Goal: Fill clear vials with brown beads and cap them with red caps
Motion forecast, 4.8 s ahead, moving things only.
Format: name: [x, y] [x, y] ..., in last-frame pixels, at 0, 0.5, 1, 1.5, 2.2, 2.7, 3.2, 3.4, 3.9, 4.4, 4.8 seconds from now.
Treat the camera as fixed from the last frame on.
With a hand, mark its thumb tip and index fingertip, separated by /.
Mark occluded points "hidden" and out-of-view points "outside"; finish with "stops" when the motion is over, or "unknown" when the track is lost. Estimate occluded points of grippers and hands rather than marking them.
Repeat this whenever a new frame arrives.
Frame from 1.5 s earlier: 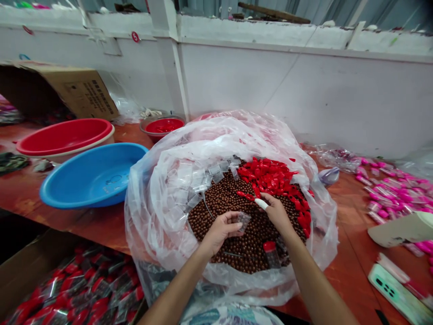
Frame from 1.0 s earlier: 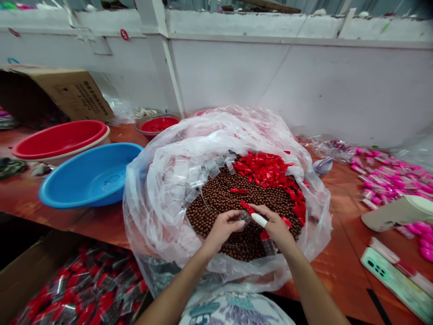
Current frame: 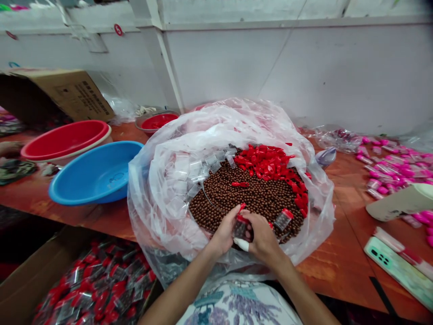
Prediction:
clear vial with brown beads: [240, 228] [243, 231] [263, 223] [255, 230] stops
red cap: [242, 216] [245, 222] [266, 213] [254, 222] stops
clear vial with brown beads: hidden hidden hidden [221, 172] [242, 197] [249, 204] [252, 213] [253, 213] [255, 216] [255, 220] [248, 229]
red cap: [240, 184] [240, 184] [240, 184] [240, 184] [273, 199] [269, 200] [254, 201] [254, 202] [257, 202] [251, 203] [247, 216]
left hand: [240, 207]/[250, 215] [243, 214]/[251, 212] [224, 183]/[228, 178] [222, 176]/[225, 168] [246, 197]/[244, 192] [248, 204]/[248, 196] [251, 215]/[251, 208] [251, 215]/[251, 209] [252, 218]/[250, 212] [252, 222]/[249, 215] [241, 202]/[259, 215]
right hand: [243, 237]/[243, 216] [244, 237]/[243, 215] [263, 235]/[264, 213] [251, 192]/[243, 185] [277, 204]/[276, 194] [272, 209]/[271, 198] [265, 213]/[260, 202] [265, 213]/[262, 201] [265, 214]/[260, 204] [252, 227]/[256, 204] [246, 236]/[250, 212]

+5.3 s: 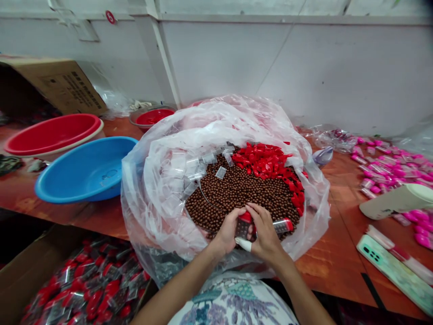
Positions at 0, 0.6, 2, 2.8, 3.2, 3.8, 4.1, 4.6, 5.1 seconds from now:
clear vial with brown beads: [243, 228] [244, 229] [252, 240] stops
red cap: [246, 217] [244, 216] [251, 229] stops
clear vial with brown beads: hidden hidden [219, 173] [227, 191] [239, 194] [249, 192] [251, 191] [252, 207] [252, 211]
red cap: hidden hidden hidden [260, 174] [278, 203] [271, 211] [273, 213] [261, 196] [256, 202]
left hand: [244, 208]/[252, 220] [240, 211]/[246, 207] [216, 177]/[225, 172] [227, 198]/[228, 192] [242, 197]/[241, 196] [252, 193]/[251, 194] [253, 193]/[253, 191] [250, 210]/[253, 202] [248, 213]/[252, 206]
right hand: [245, 236]/[247, 208] [247, 233]/[244, 212] [266, 201]/[259, 190] [258, 179]/[256, 173] [276, 210]/[277, 198] [273, 218]/[270, 206] [275, 219]/[272, 208] [266, 205]/[261, 192] [252, 222]/[256, 196]

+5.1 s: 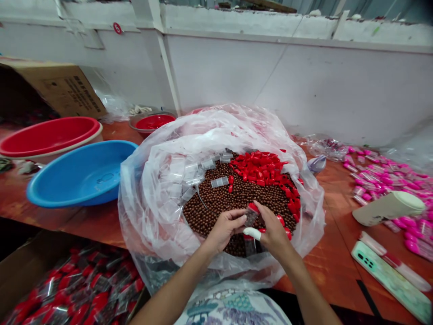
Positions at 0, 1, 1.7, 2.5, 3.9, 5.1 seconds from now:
clear vial with brown beads: [250, 217] [243, 213] [243, 217] [242, 217] [242, 222] [238, 229]
red cap: [254, 208] [254, 208] [262, 200] [266, 204] [245, 211] [244, 216]
left hand: [247, 218]/[250, 212] [239, 217]/[241, 208] [240, 223]/[244, 212] [242, 224]/[244, 212] [237, 212]/[244, 217] [235, 210]/[247, 210]
right hand: [250, 228]/[254, 202] [259, 217]/[253, 204] [258, 205]/[255, 198] [258, 209]/[256, 204] [243, 231]/[245, 208] [259, 219]/[258, 213]

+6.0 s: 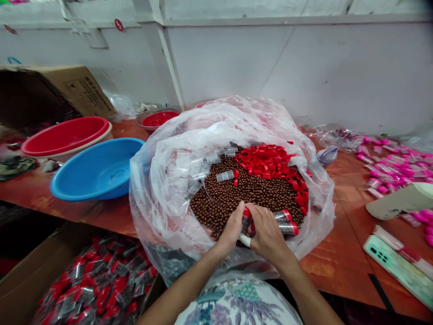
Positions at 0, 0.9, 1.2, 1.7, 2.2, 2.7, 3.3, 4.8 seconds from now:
bunch of red-capped vials: hidden [271, 227] [275, 232] [249, 211] [115, 284] [65, 270] hidden hidden
empty clear vial: [225, 176] [225, 176] [225, 176] [225, 176] [225, 176] [225, 176] [225, 176] [239, 175]
left hand: [243, 204]/[250, 207] [269, 242]/[259, 223] [271, 243]/[270, 227] [250, 214]/[242, 201] [108, 281]/[116, 261] [85, 248]/[73, 247] [180, 208]/[183, 201] [216, 209]/[214, 198]
right hand: [246, 230]/[246, 206] [293, 230]/[280, 208] [282, 239]/[278, 224] [250, 223]/[252, 204] [121, 303]/[115, 258] [174, 242]/[158, 239] [203, 199]/[194, 199] [240, 175]/[238, 172]

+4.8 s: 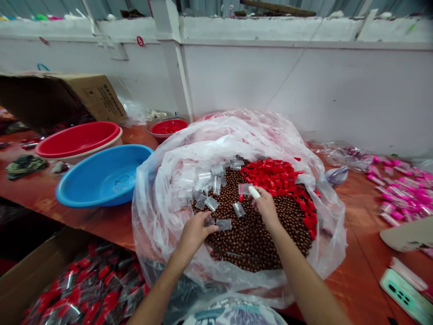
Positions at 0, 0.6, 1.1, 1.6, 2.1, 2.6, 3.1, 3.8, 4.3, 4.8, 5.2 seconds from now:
clear vial with brown beads: [223, 224] [244, 230] [263, 222] [263, 221] [257, 218] [257, 222] [269, 223] [260, 212] [254, 212] [253, 219] [258, 227]
red cap: hidden hidden hidden hidden hidden hidden hidden hidden [273, 190] [276, 199] [268, 217]
empty clear vial: [245, 189] [231, 188] stops
left hand: [220, 225]/[218, 212] [248, 241]/[247, 229] [269, 235]/[266, 220] [269, 234]/[268, 216] [263, 224]/[260, 216] [258, 223]/[259, 219] [271, 226]/[270, 219] [260, 221]/[259, 209] [251, 213]/[254, 207] [250, 215]/[253, 213] [255, 222]/[259, 219]
right hand: [248, 190]/[245, 186] [286, 222]/[279, 209] [295, 235]/[288, 221] [291, 237]/[283, 220] [281, 210]/[273, 200] [287, 215]/[278, 203] [291, 215]/[283, 201] [283, 205]/[275, 194] [271, 196]/[268, 189] [274, 201]/[269, 197] [276, 218]/[268, 213]

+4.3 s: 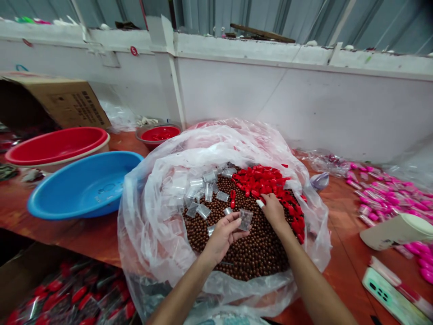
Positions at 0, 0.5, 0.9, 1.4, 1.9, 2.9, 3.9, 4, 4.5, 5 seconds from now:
clear vial with brown beads: [245, 219] [244, 226] [249, 234] [247, 240] [247, 244] [251, 245] [246, 258] [245, 257] [251, 253] [259, 256]
red cap: [264, 197] [266, 206] [258, 224] [254, 232] [255, 235] [259, 236] [248, 244] [246, 243] [255, 241] [260, 242]
left hand: [242, 220]/[245, 214] [241, 222]/[244, 220] [246, 229]/[250, 227] [249, 236]/[253, 232] [249, 236]/[254, 233] [252, 240]/[255, 236] [245, 234]/[253, 231] [245, 233]/[255, 232] [242, 228]/[247, 222] [237, 220]/[238, 216]
right hand: [262, 203]/[259, 196] [264, 208]/[259, 204] [266, 224]/[259, 220] [263, 241]/[255, 228] [260, 245]/[255, 229] [267, 240]/[268, 229] [250, 268]/[250, 238] [250, 267]/[249, 240] [255, 264]/[258, 237] [270, 212]/[265, 202]

